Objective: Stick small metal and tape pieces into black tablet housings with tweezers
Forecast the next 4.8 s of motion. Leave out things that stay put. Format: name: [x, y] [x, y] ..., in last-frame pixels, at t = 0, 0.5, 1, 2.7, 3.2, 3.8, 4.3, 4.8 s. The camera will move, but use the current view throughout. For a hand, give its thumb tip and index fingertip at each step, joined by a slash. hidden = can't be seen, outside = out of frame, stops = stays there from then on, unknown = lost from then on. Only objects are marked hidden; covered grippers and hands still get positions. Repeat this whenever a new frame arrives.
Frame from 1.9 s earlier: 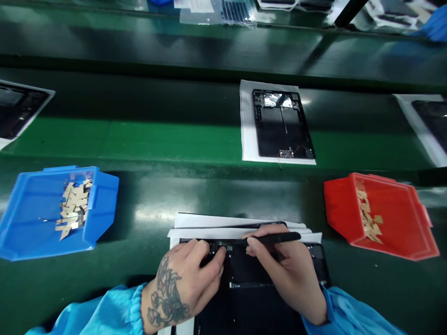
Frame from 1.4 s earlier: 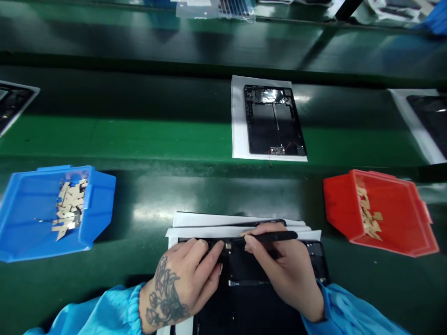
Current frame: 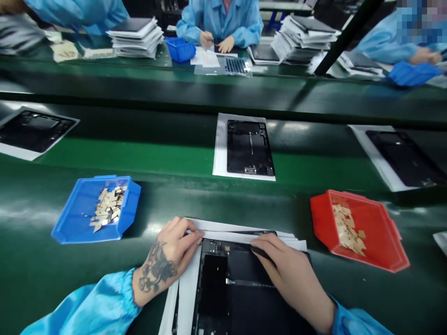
black tweezers: [260, 251] [266, 253] [246, 254] [399, 109] [323, 176] [249, 241] [250, 228] [250, 232]
black tablet housing on white sheet: [248, 293] [248, 302] [240, 304] [203, 164] [177, 146] stops
black tablet housing on white sheet: [249, 148] [249, 148] [249, 148] [341, 132] [296, 202] [252, 273] [245, 268] [245, 268]
left hand: [195, 237]/[204, 232] [199, 222]/[201, 227] [210, 255]/[209, 260] [202, 130]/[199, 134] [281, 141]/[308, 166] outside [114, 198]/[115, 201] [106, 184]/[104, 187]
right hand: [261, 250]/[252, 247] [267, 255]/[261, 258] [257, 256]/[246, 257] [397, 114]/[392, 110] unknown

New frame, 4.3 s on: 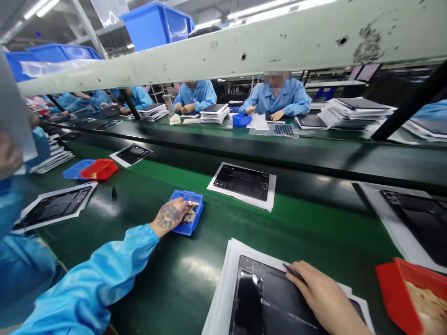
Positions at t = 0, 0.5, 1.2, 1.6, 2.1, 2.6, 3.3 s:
black tweezers: [293, 273] [294, 276] [363, 305] outside outside outside outside
small metal piece with tape backing: hidden [189, 200] [344, 296] [429, 333] outside outside outside
left hand: [190, 208]/[189, 211] [191, 197]/[187, 200] [361, 291]/[332, 285] outside/[438, 318] outside outside outside
right hand: [289, 272]/[286, 277] [289, 275]/[283, 278] [326, 291]/[325, 288] outside outside outside outside

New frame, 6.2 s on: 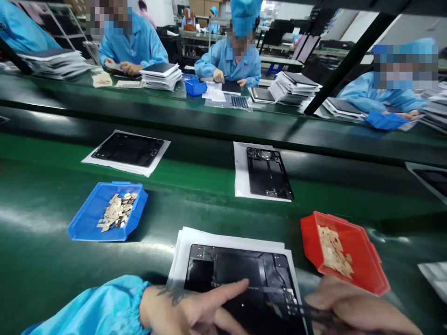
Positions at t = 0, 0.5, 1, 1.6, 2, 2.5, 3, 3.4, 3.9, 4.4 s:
black tweezers: hidden [234, 226] [233, 228] [230, 232] [230, 231] [229, 231] [228, 233] [227, 237] [231, 254] [235, 244]
small metal piece with tape backing: [227, 256] [215, 248] [212, 249] [210, 251] [208, 251] [207, 250] [207, 249] [208, 249] [209, 253] [212, 252]

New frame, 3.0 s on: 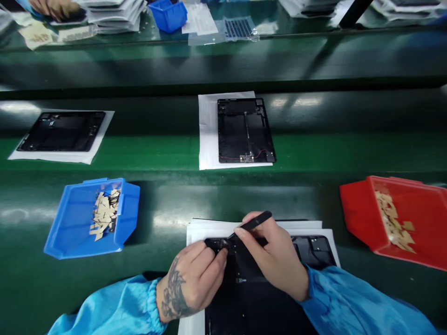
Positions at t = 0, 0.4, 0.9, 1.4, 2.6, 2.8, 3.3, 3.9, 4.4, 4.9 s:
black tweezers: [250, 224] [249, 230] [261, 258] [262, 238] [265, 232] [265, 238] [289, 240] [270, 256] [258, 257] [275, 235]
left hand: [219, 265]/[229, 249] [222, 262]/[225, 243] [225, 260]/[225, 241] [223, 263]/[230, 248] [220, 263]/[230, 249] [221, 263]/[228, 245] [222, 262]/[233, 241] [220, 265]/[234, 248] [221, 266]/[233, 249] [220, 266]/[235, 256]
right hand: [239, 227]/[242, 224] [238, 231]/[239, 231] [243, 249]/[242, 254] [250, 240]/[252, 237] [253, 232]/[256, 229] [253, 237]/[254, 236] [269, 236]/[266, 227] [248, 252]/[247, 250] [244, 253]/[240, 252] [256, 237]/[258, 237]

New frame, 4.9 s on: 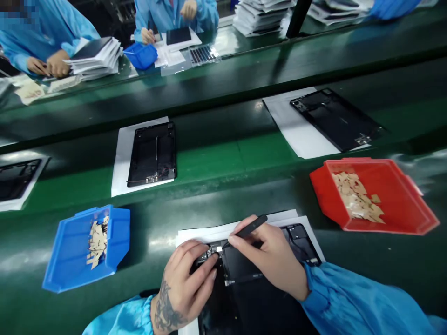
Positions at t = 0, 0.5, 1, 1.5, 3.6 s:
black tweezers: [248, 229] [245, 238] [252, 228] [248, 224] [211, 185]
black tablet housing on white sheet: [260, 284] [260, 284] [260, 284] [257, 280] [84, 171]
black tablet housing on white sheet: [152, 154] [152, 154] [152, 154] [152, 154] [99, 158]
left hand: [207, 270]/[219, 256] [209, 268]/[217, 252] [212, 273]/[217, 251] [202, 245]/[203, 239] [67, 153]/[72, 153]
right hand: [232, 234]/[234, 234] [231, 239]/[231, 242] [238, 229]/[240, 237] [244, 231]/[235, 224] [194, 186]/[198, 193]

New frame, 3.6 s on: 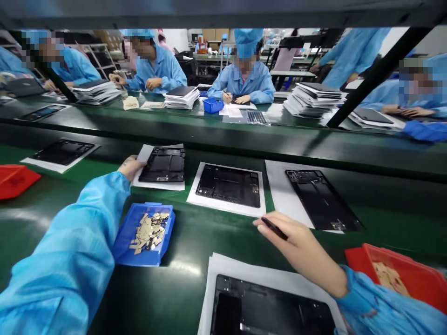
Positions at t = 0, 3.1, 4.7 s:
black tweezers: [274, 228] outside outside
black tablet housing on white sheet: [163, 165] [263, 331] [263, 331]
small metal piece with tape backing: hidden [267, 269] outside
left hand: [151, 156]/[151, 156] [265, 256]/[252, 248] outside
right hand: [261, 223]/[257, 229] outside outside

